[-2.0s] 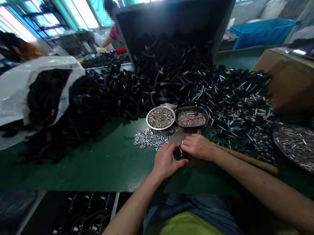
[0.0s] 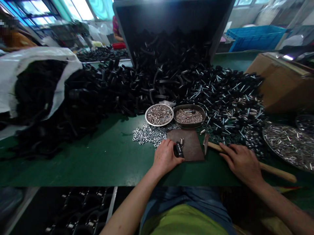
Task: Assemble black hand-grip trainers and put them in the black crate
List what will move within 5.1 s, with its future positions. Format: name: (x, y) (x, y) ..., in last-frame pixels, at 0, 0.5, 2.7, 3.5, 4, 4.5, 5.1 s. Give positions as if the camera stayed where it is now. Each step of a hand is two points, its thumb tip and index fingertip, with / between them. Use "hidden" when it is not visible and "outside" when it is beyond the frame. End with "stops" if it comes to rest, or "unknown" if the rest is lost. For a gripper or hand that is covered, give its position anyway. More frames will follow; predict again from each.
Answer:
black grip trainer handle with adjuster: (178, 150) (174, 143) hidden (189, 174) (188, 163) (187, 166) (188, 174)
black hooked grip handle: hidden hidden (125, 136) (171, 160) (169, 160) (168, 162) (173, 165)
left hand: (183, 160)/(176, 146) (182, 149)/(172, 139) (117, 137)/(123, 130) (190, 163)/(180, 152) (185, 166)/(174, 142) (185, 168)/(173, 143) (186, 171)/(179, 147)
right hand: (223, 154)/(220, 144) (182, 138)/(179, 132) unknown

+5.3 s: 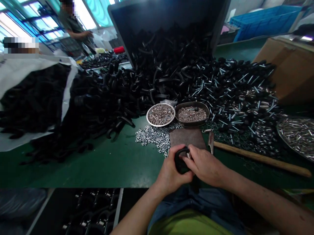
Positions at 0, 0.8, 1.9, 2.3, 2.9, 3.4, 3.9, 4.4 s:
wooden-handled hammer: (257, 157) (257, 157) (257, 157) (257, 157) (257, 157) (256, 157) (231, 152) (250, 168)
black grip trainer handle with adjuster: (193, 175) (191, 164) stops
black hooked grip handle: (179, 166) (178, 160) (177, 160) (176, 161) (177, 158) stops
left hand: (191, 171)/(184, 145) (155, 118)/(156, 118) (168, 156)/(174, 155) (180, 149)/(181, 149) (183, 152)/(184, 153) (176, 164)/(184, 148) (176, 164)/(184, 148) (176, 163)/(177, 149)
right hand: (184, 155)/(186, 157) (160, 115)/(160, 116) (186, 137)/(182, 135) (180, 140)/(178, 138) (193, 117)/(193, 118) (224, 150)/(228, 147) (202, 143)/(196, 137) (216, 156)/(208, 147)

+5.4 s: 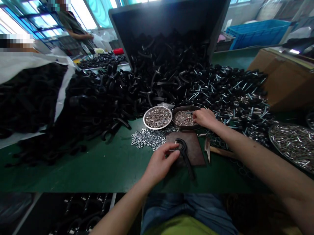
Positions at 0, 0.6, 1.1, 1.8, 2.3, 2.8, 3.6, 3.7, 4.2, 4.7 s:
wooden-handled hammer: (233, 155) (233, 155) (233, 155) (233, 155) (233, 155) (253, 164) (220, 162) (223, 163) (234, 169) (235, 172)
left hand: (179, 152)/(180, 145) (187, 123)/(188, 122) (172, 128)/(170, 126) (170, 147)/(169, 148) (179, 151)/(178, 151) stops
right hand: (194, 120)/(194, 120) (196, 120)/(196, 120) (179, 140)/(178, 140) (177, 141)/(176, 140) (199, 144)/(196, 139) (223, 153)/(223, 150) (198, 146)/(191, 138) (201, 144)/(194, 136) (213, 147)/(206, 140) (213, 149)/(205, 141)

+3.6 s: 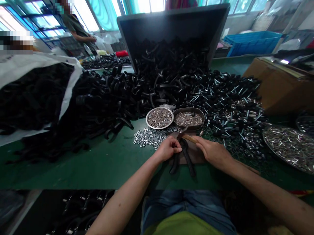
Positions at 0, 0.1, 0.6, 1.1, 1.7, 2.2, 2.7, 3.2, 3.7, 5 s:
wooden-handled hammer: (221, 154) (223, 155) (233, 161) (233, 163) (241, 166) (239, 163) (230, 163) (226, 168) (224, 159) (249, 155)
left hand: (181, 149)/(180, 149) (182, 149)/(180, 149) (182, 149)/(181, 149) (182, 149)/(181, 148) (179, 146)/(177, 146) (181, 150)/(180, 150) (182, 151)/(179, 146) (176, 161)/(173, 161) (176, 161)/(173, 161) (155, 100)/(152, 101)
right hand: (199, 144)/(192, 136) (202, 142)/(196, 134) (213, 144)/(207, 138) (213, 146)/(206, 139) (219, 150)/(211, 143) (218, 151)/(210, 144) (211, 151)/(205, 145) (207, 159)/(195, 147) (203, 145)/(194, 133) (222, 153)/(221, 146)

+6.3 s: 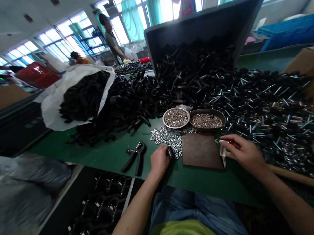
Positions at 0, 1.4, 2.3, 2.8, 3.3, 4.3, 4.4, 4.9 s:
black grip trainer handle with adjuster: (169, 153) (185, 171) (186, 173) (196, 173) (202, 175) (193, 173) (193, 173) (197, 172)
small steel spring: (224, 141) (200, 163) (201, 158) (203, 158) (204, 164) (198, 153) (197, 152) (202, 153)
left hand: (170, 151)/(169, 153) (194, 170)/(196, 163) (198, 165)/(197, 165) (209, 169)/(205, 167) (215, 180)/(207, 174) (196, 157)/(201, 166) (195, 156)/(202, 165) (199, 157)/(205, 167)
right hand: (222, 142)/(220, 139) (199, 157)/(198, 156) (202, 152)/(202, 151) (202, 157)/(200, 155) (203, 155)/(202, 157) (225, 136)/(226, 138) (224, 134)/(225, 137) (202, 160)/(200, 162)

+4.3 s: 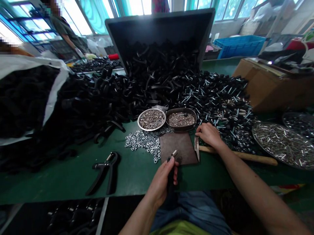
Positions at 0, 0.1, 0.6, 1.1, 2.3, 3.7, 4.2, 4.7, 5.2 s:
black grip trainer handle with adjuster: (171, 175) (171, 175) (174, 173) (173, 170) hidden (164, 155) (172, 158) stops
small steel spring: (174, 153) (173, 152) (177, 153) (180, 154) hidden (166, 139) (176, 147) stops
adjusting screw with black knob: hidden hidden hidden (197, 127) (173, 158) (175, 155) (174, 163) stops
right hand: (197, 132)/(198, 134) (196, 131)/(197, 132) (177, 160)/(176, 162) (196, 130)/(195, 130) (176, 156)/(175, 157) (174, 149)/(172, 153) (155, 120)/(155, 121) (146, 120)/(147, 120) (171, 137)/(167, 138)

